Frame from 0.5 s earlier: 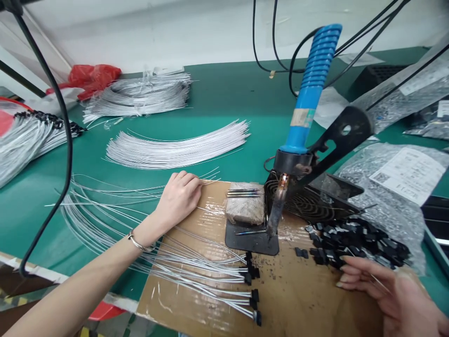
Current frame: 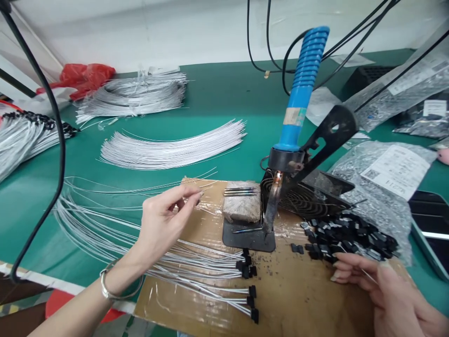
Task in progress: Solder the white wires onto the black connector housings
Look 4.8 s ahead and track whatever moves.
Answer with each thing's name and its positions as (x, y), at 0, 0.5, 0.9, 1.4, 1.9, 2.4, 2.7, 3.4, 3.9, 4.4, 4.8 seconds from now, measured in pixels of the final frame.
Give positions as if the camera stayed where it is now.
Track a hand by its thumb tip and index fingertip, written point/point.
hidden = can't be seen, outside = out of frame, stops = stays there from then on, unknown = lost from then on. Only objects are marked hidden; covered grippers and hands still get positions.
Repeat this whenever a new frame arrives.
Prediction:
thin solder wire: (370, 276) (378, 290) (371, 328) (352, 329) (355, 328) (331, 319) (324, 316) (313, 309) (310, 307) (315, 309) (301, 277)
pair of white wires: (130, 206) (163, 212) (182, 230) (184, 234) (189, 233) (189, 231) (193, 229) (199, 228) (202, 227) (202, 227) (202, 223)
black connector housing: (300, 249) (300, 249) (306, 248) (307, 250) (305, 263) (283, 270) (275, 268) (262, 265) (261, 264) (265, 264) (266, 255)
left hand: (197, 195)/(200, 197) (224, 253)/(222, 269) (244, 267)/(239, 282) (251, 265)/(243, 283) (259, 265)/(252, 276) (257, 260)/(249, 274) (259, 260)/(251, 274) (260, 260)/(258, 273) (261, 260)/(260, 271) (262, 261)/(260, 270) (260, 252)/(259, 264)
right hand: (372, 256)/(344, 260) (382, 272)/(340, 264) (311, 254)/(304, 245) (311, 257)/(305, 254) (311, 265)/(305, 263) (289, 270)/(282, 265) (282, 267)/(275, 266) (272, 262)/(263, 260) (269, 263)/(262, 259) (286, 262)/(268, 250) (308, 265)/(299, 277)

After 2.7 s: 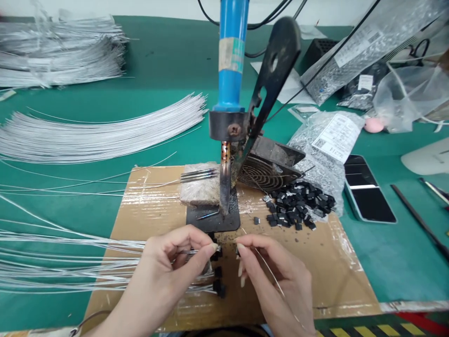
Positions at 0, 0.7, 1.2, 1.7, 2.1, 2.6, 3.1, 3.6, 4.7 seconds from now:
thin solder wire: (276, 283) (267, 280) (265, 279) (269, 281) (258, 253) (269, 286) (269, 286) (268, 282) (268, 275)
pair of white wires: (109, 240) (116, 237) (120, 235) (117, 235) (115, 230) (113, 224) (112, 221) (113, 217) (106, 213)
black connector housing: (237, 248) (224, 248) (223, 248) (227, 247) (227, 238) (224, 230) (224, 226) (225, 223) (227, 221)
left hand: (219, 246)/(213, 261) (220, 246)/(219, 259) (221, 246)/(220, 258) (222, 246)/(219, 257) (219, 238)/(218, 251) (218, 229)/(218, 239) (218, 227)/(220, 236) (218, 223)/(219, 233) (218, 222)/(218, 231)
right hand: (242, 247)/(235, 247) (231, 245)/(223, 246) (229, 246)/(222, 245) (244, 242)/(227, 234) (264, 240)/(257, 253) (245, 245)/(250, 268) (240, 247)/(248, 266) (240, 244)/(248, 265) (242, 239)/(251, 264)

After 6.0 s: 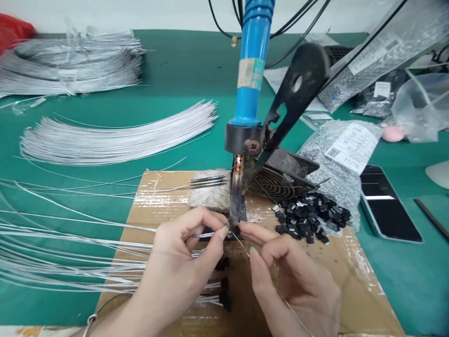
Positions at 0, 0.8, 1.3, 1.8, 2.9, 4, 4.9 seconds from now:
thin solder wire: (284, 300) (284, 300) (283, 300) (281, 298) (274, 301) stops
right hand: (252, 249)/(260, 276) (251, 251)/(258, 277) (251, 250)/(258, 277) (248, 252)/(255, 275) (245, 254)/(251, 277) (249, 252)/(249, 272) (250, 252)/(249, 272)

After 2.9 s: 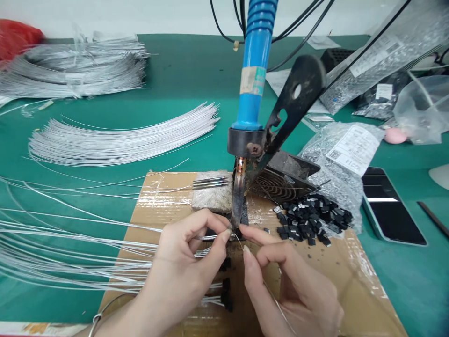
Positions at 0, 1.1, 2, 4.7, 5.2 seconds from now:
thin solder wire: (275, 301) (274, 299) (273, 298) (316, 297) (321, 302)
pair of white wires: (107, 192) (107, 192) (107, 192) (95, 215) (109, 237)
black connector housing: (266, 231) (266, 231) (266, 231) (268, 232) (274, 239)
left hand: (230, 234)/(233, 246) (229, 234)/(235, 244) (229, 235)/(233, 246) (187, 268)/(185, 284) (210, 258)/(205, 272)
right hand: (247, 254)/(252, 276) (250, 253)/(251, 272) (251, 252)/(251, 272) (270, 236)/(269, 232) (278, 240)/(277, 245)

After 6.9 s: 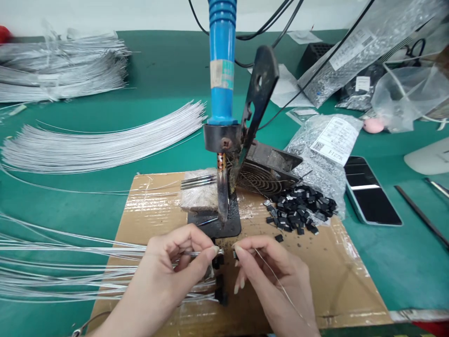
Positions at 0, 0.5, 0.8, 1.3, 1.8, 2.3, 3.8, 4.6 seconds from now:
thin solder wire: (282, 286) (277, 286) (273, 286) (273, 285) (261, 253) (278, 292) (274, 284) (272, 285)
pair of white wires: (112, 245) (113, 247) (114, 246) (114, 246) (115, 244) (116, 241) (113, 230) (110, 230)
black connector housing: (234, 252) (229, 252) (224, 253) (224, 254) (227, 244) (227, 235) (226, 227) (226, 228)
left hand: (220, 246)/(210, 264) (221, 251)/(214, 262) (222, 255)/(217, 266) (225, 254)/(218, 263) (222, 243)/(216, 254) (220, 237)/(215, 246) (218, 228)/(218, 234) (218, 227)/(217, 234)
right hand: (237, 246)/(234, 255) (231, 246)/(229, 252) (227, 247)/(226, 254) (227, 248)/(226, 255) (264, 243)/(248, 224) (254, 247)/(257, 270) (246, 242)/(251, 266) (242, 241)/(248, 265)

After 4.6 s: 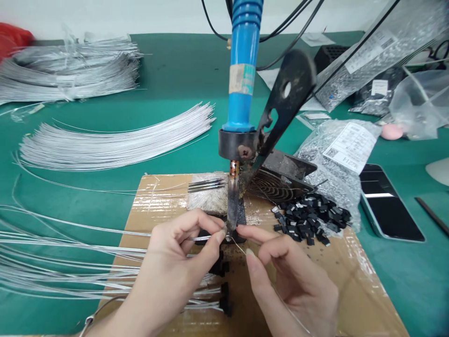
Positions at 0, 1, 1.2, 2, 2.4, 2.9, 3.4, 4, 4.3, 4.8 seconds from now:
thin solder wire: (283, 301) (282, 304) (282, 303) (282, 304) (281, 303) (281, 305) (279, 303) (276, 304) stops
left hand: (226, 234)/(225, 242) (225, 234)/(225, 242) (227, 235)/(226, 243) (226, 237)/(226, 245) (225, 236)/(225, 244) (225, 235)/(225, 243) (224, 238)/(225, 247) (226, 239)/(229, 250) (225, 239)/(229, 249) (224, 239)/(225, 250)
right hand: (251, 251)/(257, 276) (250, 252)/(253, 277) (250, 251)/(254, 276) (247, 252)/(253, 274) (248, 252)/(251, 273) (246, 254)/(249, 272) (245, 256)/(248, 268) (245, 256)/(246, 269) (244, 255)/(245, 267) (246, 256)/(248, 270)

